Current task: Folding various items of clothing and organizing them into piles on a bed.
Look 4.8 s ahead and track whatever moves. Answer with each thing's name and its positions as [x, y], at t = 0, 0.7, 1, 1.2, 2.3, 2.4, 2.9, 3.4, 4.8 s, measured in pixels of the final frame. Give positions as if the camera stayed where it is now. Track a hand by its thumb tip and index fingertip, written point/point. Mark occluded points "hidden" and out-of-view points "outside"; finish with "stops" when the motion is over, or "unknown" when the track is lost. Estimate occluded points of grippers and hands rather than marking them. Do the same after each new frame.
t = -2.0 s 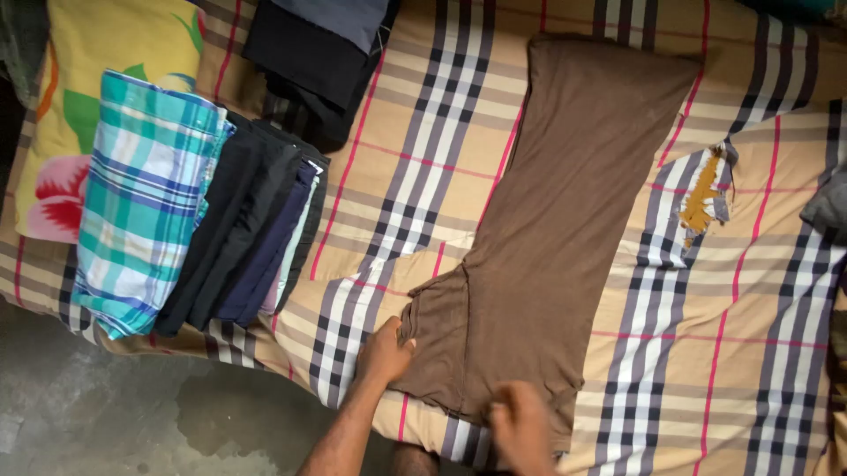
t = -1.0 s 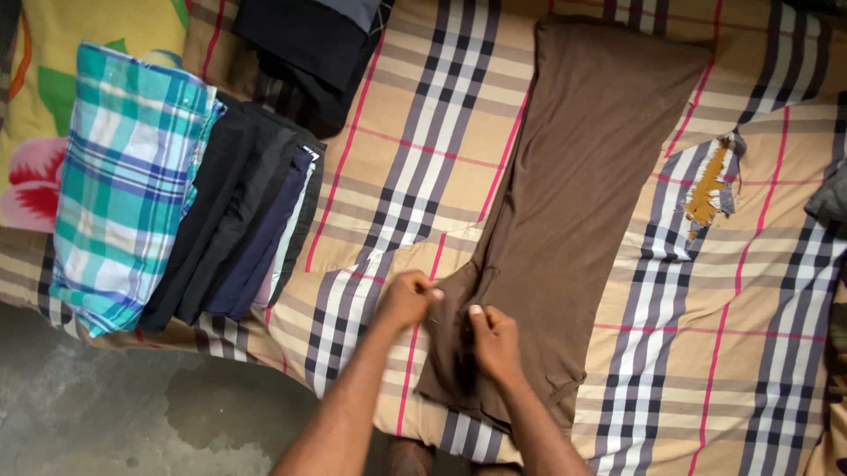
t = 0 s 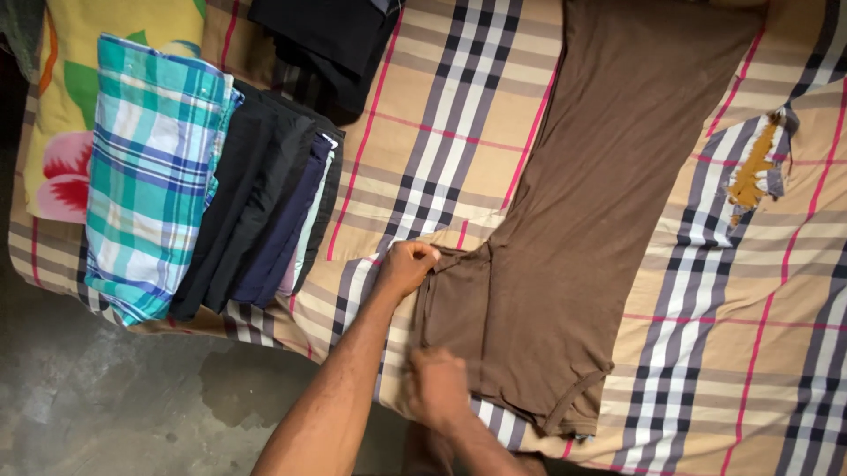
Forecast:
brown T-shirt: [589, 218] [587, 236] [584, 240] [577, 241] [581, 222] [577, 229] [583, 241] [560, 271] [573, 254]
left hand: [439, 256]/[436, 257] [446, 342]/[424, 323] [428, 358]/[414, 336] [418, 356]/[405, 350] [537, 330]/[543, 304] [523, 339]/[537, 325] [508, 347]/[543, 327] [510, 398]/[533, 378] [498, 342]/[487, 334]
right hand: [412, 378]/[415, 352] [581, 412]/[625, 409] [582, 430]/[584, 425] [607, 432]/[631, 405] [527, 391]/[537, 374] [552, 405]/[554, 392] [563, 406]/[595, 396] [569, 461]/[574, 466] [607, 396]/[622, 396]

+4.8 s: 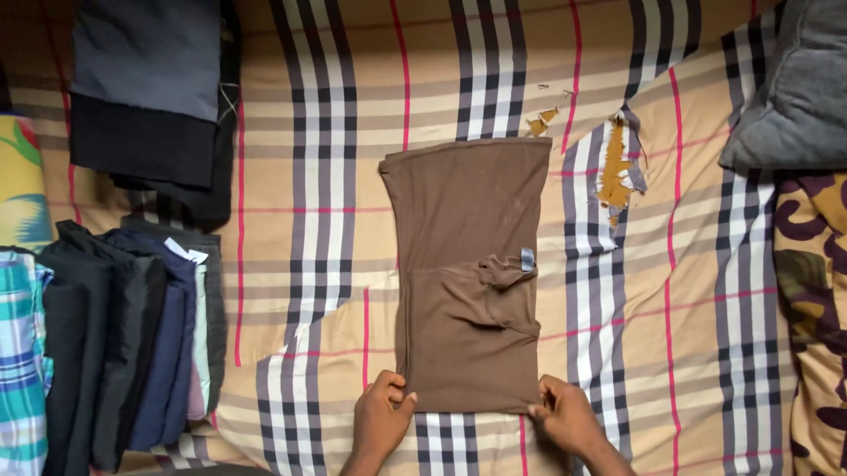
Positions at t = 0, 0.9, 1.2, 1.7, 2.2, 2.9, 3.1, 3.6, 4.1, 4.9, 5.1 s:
brown T-shirt: [468, 278] [464, 262] [463, 245] [455, 264] [456, 245] [461, 241] [459, 236] [459, 230] [464, 182] [457, 167] [459, 175]
left hand: [410, 393]/[399, 387] [396, 151]/[383, 146] [376, 124]/[362, 108] [398, 379]/[430, 324] [398, 319]/[422, 301] [408, 308]/[415, 312] [407, 297]/[407, 315] [429, 339]/[451, 294] [405, 205]/[400, 189] [458, 211]/[436, 160] [419, 188]/[376, 166]
right hand: [534, 409]/[547, 405] [541, 175]/[542, 183] [532, 118]/[537, 114] [534, 390]/[498, 330] [549, 326]/[533, 288] [534, 318]/[533, 318] [526, 296]/[528, 297] [514, 335]/[498, 282] [544, 198]/[544, 184] [482, 193]/[484, 143] [525, 168]/[565, 136]

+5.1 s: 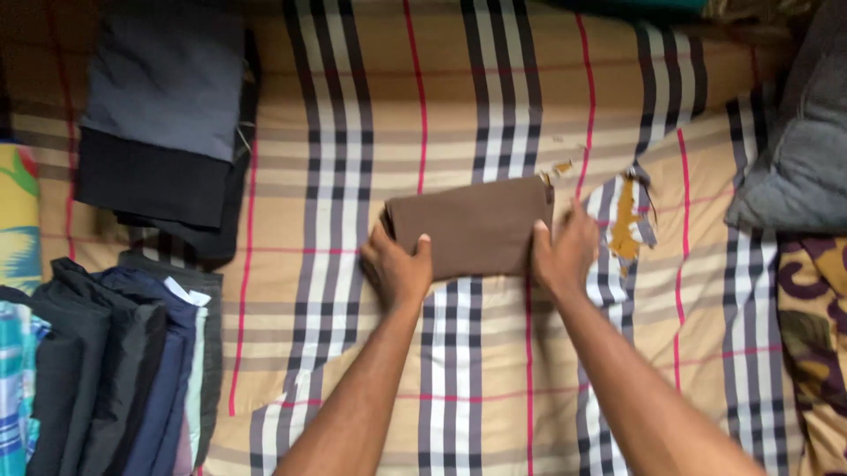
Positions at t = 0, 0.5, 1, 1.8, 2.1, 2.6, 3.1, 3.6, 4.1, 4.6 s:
brown T-shirt: [471, 230] [467, 253] [405, 391] stops
teal plaid folded garment: [19, 386] [19, 386] [19, 386] [57, 412] outside outside [381, 469] [451, 350] [454, 379] [437, 385]
left hand: [430, 241]/[386, 217] [424, 318]/[425, 268] outside outside/[19, 375] outside/[17, 452] outside outside outside outside outside
right hand: [534, 224]/[573, 195] [548, 220]/[546, 188] [494, 342]/[502, 332] outside outside outside [411, 466]/[421, 402] [485, 377]/[487, 369] [493, 378]/[492, 358] [467, 383]/[460, 371]

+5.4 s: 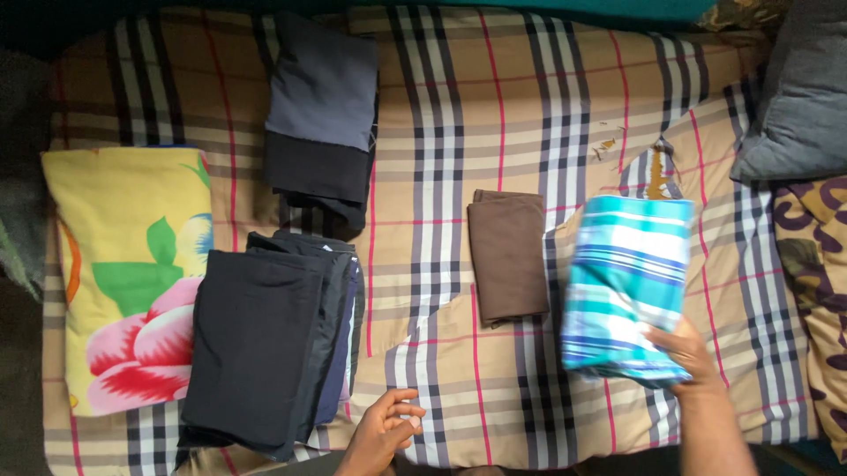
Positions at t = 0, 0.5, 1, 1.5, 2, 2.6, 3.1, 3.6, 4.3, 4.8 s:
teal plaid folded garment: [627, 288] [608, 297] [596, 305] [596, 305] [596, 305] [596, 305] [610, 296] stops
small black folded garment: [251, 348] [251, 348] [251, 348] [256, 345] [244, 346] [357, 367] [366, 392] [368, 396] [370, 402] [376, 399]
left hand: [417, 420]/[415, 397] [396, 422]/[396, 391] [264, 327]/[202, 295] [238, 332]/[198, 308] [231, 333]/[199, 311] [328, 362]/[329, 319] [365, 393]/[350, 345] [367, 396]/[348, 344] [367, 404]/[347, 346] [376, 403]/[360, 340]
right hand: [643, 330]/[636, 302] [588, 325]/[625, 293] [443, 311]/[449, 284] [291, 356]/[306, 334] [251, 339]/[248, 319] [404, 359]/[377, 343] [589, 340]/[595, 310] [570, 341]/[570, 345] [580, 338]/[598, 307] [580, 342]/[596, 313]

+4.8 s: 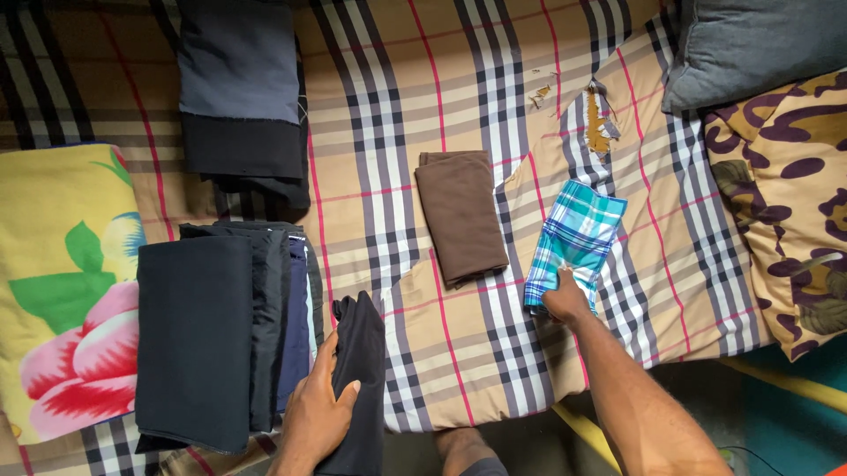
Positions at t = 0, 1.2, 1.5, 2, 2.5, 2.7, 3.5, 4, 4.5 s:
teal plaid folded garment: [576, 249] [577, 202] stops
small black folded garment: [356, 383] [533, 319] [573, 266] [572, 257] [579, 249] [580, 251] [581, 251] [579, 255] [546, 267]
left hand: [355, 388]/[331, 328] [458, 363]/[438, 310] [438, 398]/[433, 359] [421, 387]/[415, 353] [365, 379]/[359, 345] [357, 380]/[349, 344] [294, 341]/[232, 305] [289, 343]/[236, 302] [133, 349]/[108, 340]
right hand: [551, 298]/[564, 267] [575, 322]/[558, 270] [607, 300]/[621, 281] [543, 297]/[567, 257] [547, 295]/[571, 256] [547, 296]/[572, 256] [548, 295]/[572, 256] [553, 278]/[577, 238] [423, 284]/[418, 238]

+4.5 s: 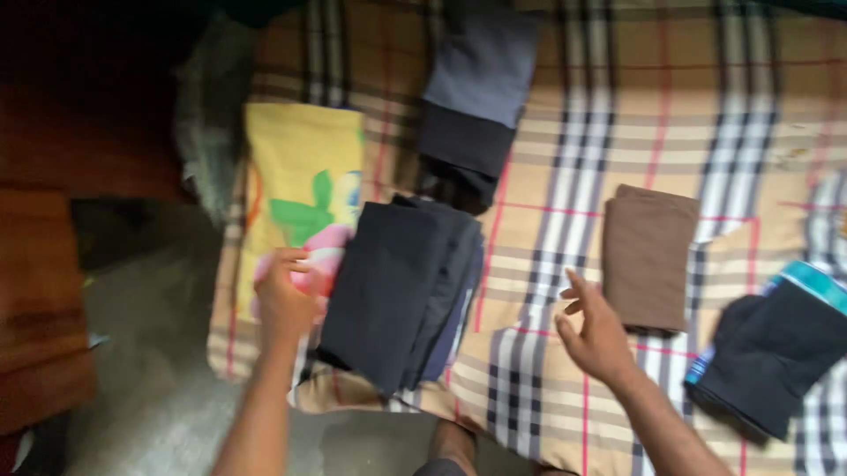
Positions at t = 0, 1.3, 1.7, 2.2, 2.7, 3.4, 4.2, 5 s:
charcoal folded garment: [380, 294] [364, 280] [361, 275] [414, 292] [400, 294] [399, 284] [351, 281] [397, 306]
left hand: [314, 269]/[302, 255] [395, 307]/[369, 255] [353, 295]/[347, 243] [443, 338]/[431, 289] [342, 263]/[348, 262] [362, 274]/[361, 258] [275, 262]/[285, 254] [375, 314]/[384, 292]
right hand: [562, 312]/[574, 265] [596, 378]/[614, 350] [551, 363]/[560, 332] [442, 306]/[449, 291] [427, 306]/[436, 291] [655, 338]/[667, 328] [375, 331]/[358, 291] [428, 315]/[412, 313]

